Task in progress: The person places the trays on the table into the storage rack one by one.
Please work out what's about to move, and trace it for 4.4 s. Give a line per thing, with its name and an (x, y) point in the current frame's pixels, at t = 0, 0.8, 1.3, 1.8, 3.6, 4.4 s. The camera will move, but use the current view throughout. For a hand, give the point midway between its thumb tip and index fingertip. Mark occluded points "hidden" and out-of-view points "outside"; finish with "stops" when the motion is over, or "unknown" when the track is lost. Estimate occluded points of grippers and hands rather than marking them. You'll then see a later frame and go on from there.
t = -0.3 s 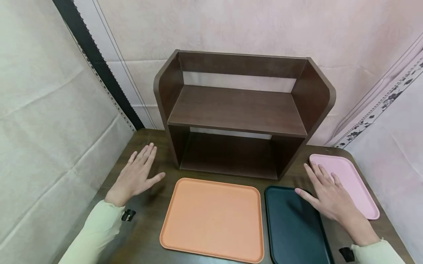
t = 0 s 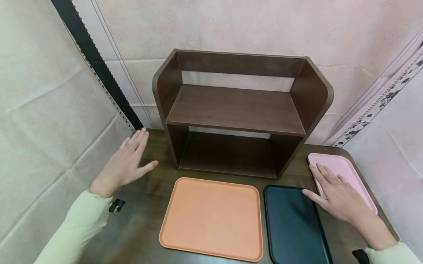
left hand: (151, 149) (144, 90) (157, 78) (162, 78) unknown
right hand: (307, 179) (326, 209) (334, 240) (333, 255) (334, 244) (339, 239)

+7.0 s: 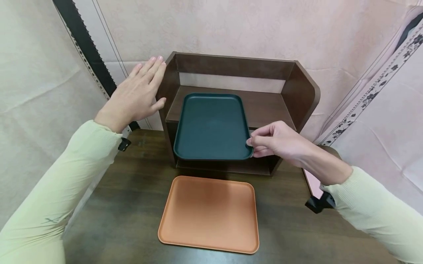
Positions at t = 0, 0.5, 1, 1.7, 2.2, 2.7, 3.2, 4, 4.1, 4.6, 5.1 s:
dark green tray: (213, 125) (207, 107) (200, 103) (197, 104) stops
right hand: (246, 142) (235, 124) (224, 116) (219, 116) (220, 121) (234, 113) (271, 121) (337, 161) (342, 167) (358, 193) (365, 208)

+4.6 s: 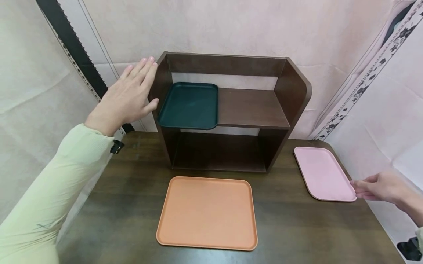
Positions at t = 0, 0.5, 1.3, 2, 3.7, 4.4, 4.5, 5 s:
pink tray: (323, 173) (323, 173) (325, 169) (328, 168) (310, 191) (284, 203) (280, 203) (267, 196)
right hand: (352, 186) (359, 200) (349, 199) (351, 198) (343, 210) (319, 210) (316, 209) (307, 202)

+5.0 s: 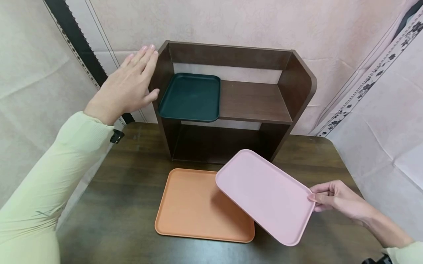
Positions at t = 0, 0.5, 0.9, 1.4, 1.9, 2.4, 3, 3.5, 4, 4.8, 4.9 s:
pink tray: (266, 195) (266, 185) (271, 175) (270, 147) (265, 116) (259, 106) (262, 100) stops
right hand: (306, 198) (313, 190) (324, 182) (325, 163) (309, 142) (295, 131) (291, 123) (288, 119) (286, 121) (294, 123) (300, 121)

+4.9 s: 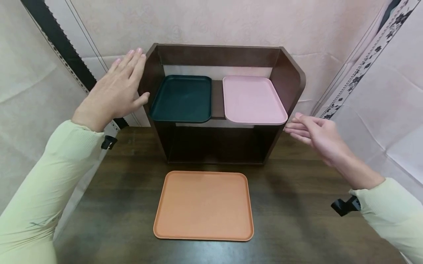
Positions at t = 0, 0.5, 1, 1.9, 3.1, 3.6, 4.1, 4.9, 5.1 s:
right hand: (292, 117) (306, 89) (295, 73) unknown

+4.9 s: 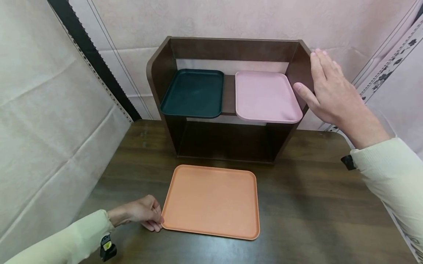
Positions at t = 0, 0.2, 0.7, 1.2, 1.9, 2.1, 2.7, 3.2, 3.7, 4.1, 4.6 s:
orange tray: (212, 201) (212, 202) (212, 202) (212, 199) (214, 191) (216, 185) (219, 166) (224, 154) (226, 150) (226, 148) (225, 146)
left hand: (161, 221) (161, 221) (161, 220) (163, 215) (167, 209) (169, 205) (177, 186) (184, 173) (188, 166) (189, 163) (187, 160)

